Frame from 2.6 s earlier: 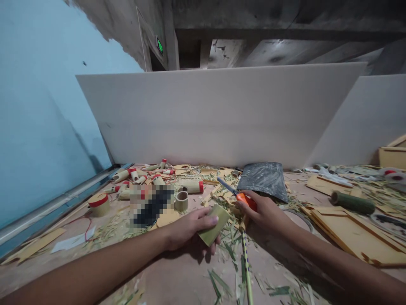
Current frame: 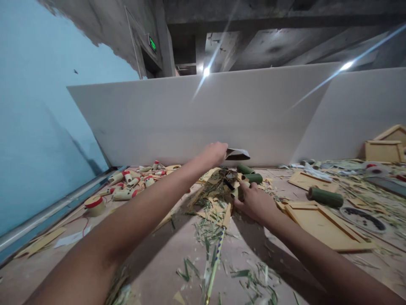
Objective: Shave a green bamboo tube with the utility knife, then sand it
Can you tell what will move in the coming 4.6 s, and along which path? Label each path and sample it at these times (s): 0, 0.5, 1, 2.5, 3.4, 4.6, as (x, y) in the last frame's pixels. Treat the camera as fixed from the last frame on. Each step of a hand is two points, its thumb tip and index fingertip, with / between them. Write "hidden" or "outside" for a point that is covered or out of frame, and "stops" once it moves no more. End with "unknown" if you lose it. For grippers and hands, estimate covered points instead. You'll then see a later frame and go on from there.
shaved pale green bamboo tube: (240, 192) (240, 194) hidden (252, 195) (235, 190) (201, 223)
dark sandpaper sheet: (236, 154) (217, 209) (207, 210) (217, 224) (207, 266) (185, 260)
left hand: (229, 160)/(226, 153) (194, 226)/(209, 208) (230, 255)/(230, 247) (186, 254)/(209, 228) outside/(211, 290) outside/(182, 288)

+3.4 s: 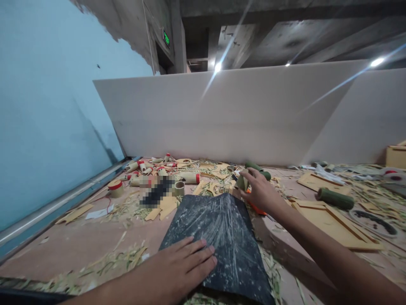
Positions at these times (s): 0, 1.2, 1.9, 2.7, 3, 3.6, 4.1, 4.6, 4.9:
shaved pale green bamboo tube: (242, 184) (210, 210) (205, 218) (202, 218) (203, 219) (199, 221) (201, 208) (194, 212) (189, 223)
dark sandpaper sheet: (214, 246) (195, 239) (194, 242) (193, 240) (195, 215) stops
thin yellow and black striped stick: (222, 245) (222, 245) (222, 245) (240, 287) hidden hidden hidden (242, 212) (242, 212)
left hand: (190, 282)/(218, 264) outside/(193, 261) (205, 232)/(193, 222) (201, 234)/(193, 220) (201, 235)/(193, 220) (193, 242)/(194, 213) (186, 254)/(198, 204) (172, 257)/(193, 207) (157, 254)/(191, 206)
right hand: (240, 188)/(239, 174) (213, 220)/(208, 195) (237, 210)/(236, 206) (231, 241)/(215, 231) (251, 225)/(251, 214) (202, 241)/(194, 205) (201, 226)/(194, 204) (190, 224)/(185, 208) (184, 243)/(178, 218)

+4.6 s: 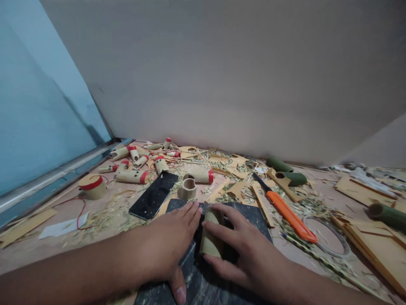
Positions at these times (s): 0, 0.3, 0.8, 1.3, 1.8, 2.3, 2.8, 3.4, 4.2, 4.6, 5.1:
shaved pale green bamboo tube: (212, 234) (206, 256) (216, 228) (222, 218) (225, 214) (217, 266) (214, 287) (223, 269) (221, 285) (227, 244) (225, 235)
left hand: (178, 302)/(203, 215) (154, 298)/(201, 213) (195, 304)/(208, 211) outside/(202, 217) outside/(205, 218) outside/(204, 217) outside/(206, 218) outside/(204, 218) outside/(201, 216) outside/(202, 214) (177, 304)/(203, 216)
right hand: (209, 258)/(198, 226) (201, 297)/(188, 246) (215, 248)/(210, 218) (216, 248)/(207, 224) (217, 260)/(205, 235) (218, 290)/(200, 258) (221, 293)/(202, 280) (227, 293)/(211, 267) (225, 279)/(213, 275) (223, 269)/(212, 249) (219, 258)/(209, 231)

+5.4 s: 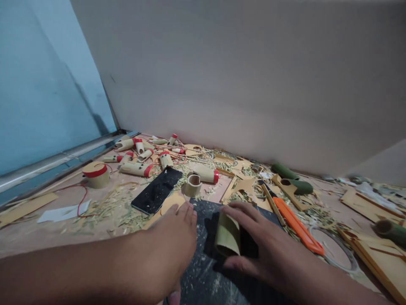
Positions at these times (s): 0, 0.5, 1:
shaved pale green bamboo tube: (228, 234) (207, 259) (212, 258)
right hand: (225, 265)/(216, 213) (211, 289)/(195, 238) (218, 277)/(197, 236)

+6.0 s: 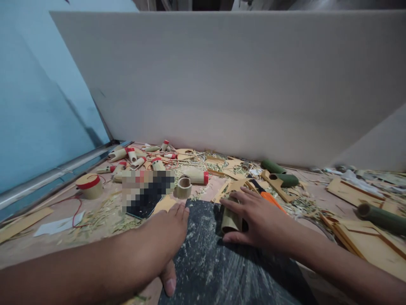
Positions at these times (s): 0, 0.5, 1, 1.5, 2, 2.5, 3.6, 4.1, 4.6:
shaved pale green bamboo tube: (232, 216) (276, 206) (280, 205) (266, 239) (265, 240) (266, 233) (266, 239) (266, 239) (265, 243)
left hand: (165, 295)/(190, 210) (173, 282)/(197, 216) outside/(256, 235) (251, 296)/(239, 223) outside/(241, 221) outside/(242, 221) (211, 239)/(205, 224) (239, 276)/(222, 210) outside/(233, 228)
right hand: (223, 238)/(220, 205) (278, 191)/(256, 197) (283, 191)/(269, 200) (259, 250)/(251, 211) (254, 267)/(242, 232) (253, 260)/(243, 235) (255, 256)/(244, 232) (256, 255)/(245, 223) (259, 274)/(242, 227)

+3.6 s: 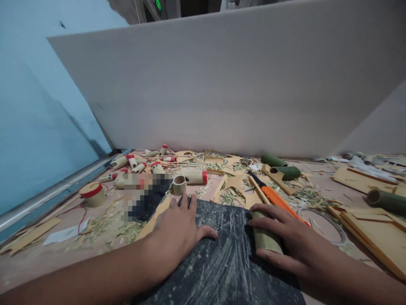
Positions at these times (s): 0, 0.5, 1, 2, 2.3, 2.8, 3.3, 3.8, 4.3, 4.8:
shaved pale green bamboo tube: (266, 235) (267, 234) (265, 239) (263, 281) (272, 278) (260, 241) (264, 229) (269, 222) (266, 233) (266, 245)
left hand: (212, 239)/(206, 224) (240, 274)/(221, 208) outside/(234, 226) outside/(231, 226) stops
right hand: (255, 253)/(244, 229) (257, 252)/(246, 220) (261, 271)/(242, 225) (260, 292)/(236, 253) outside/(242, 247) (258, 265)/(241, 222) (258, 269)/(240, 232) (263, 259)/(245, 219) (257, 271)/(242, 235) (254, 267)/(243, 242)

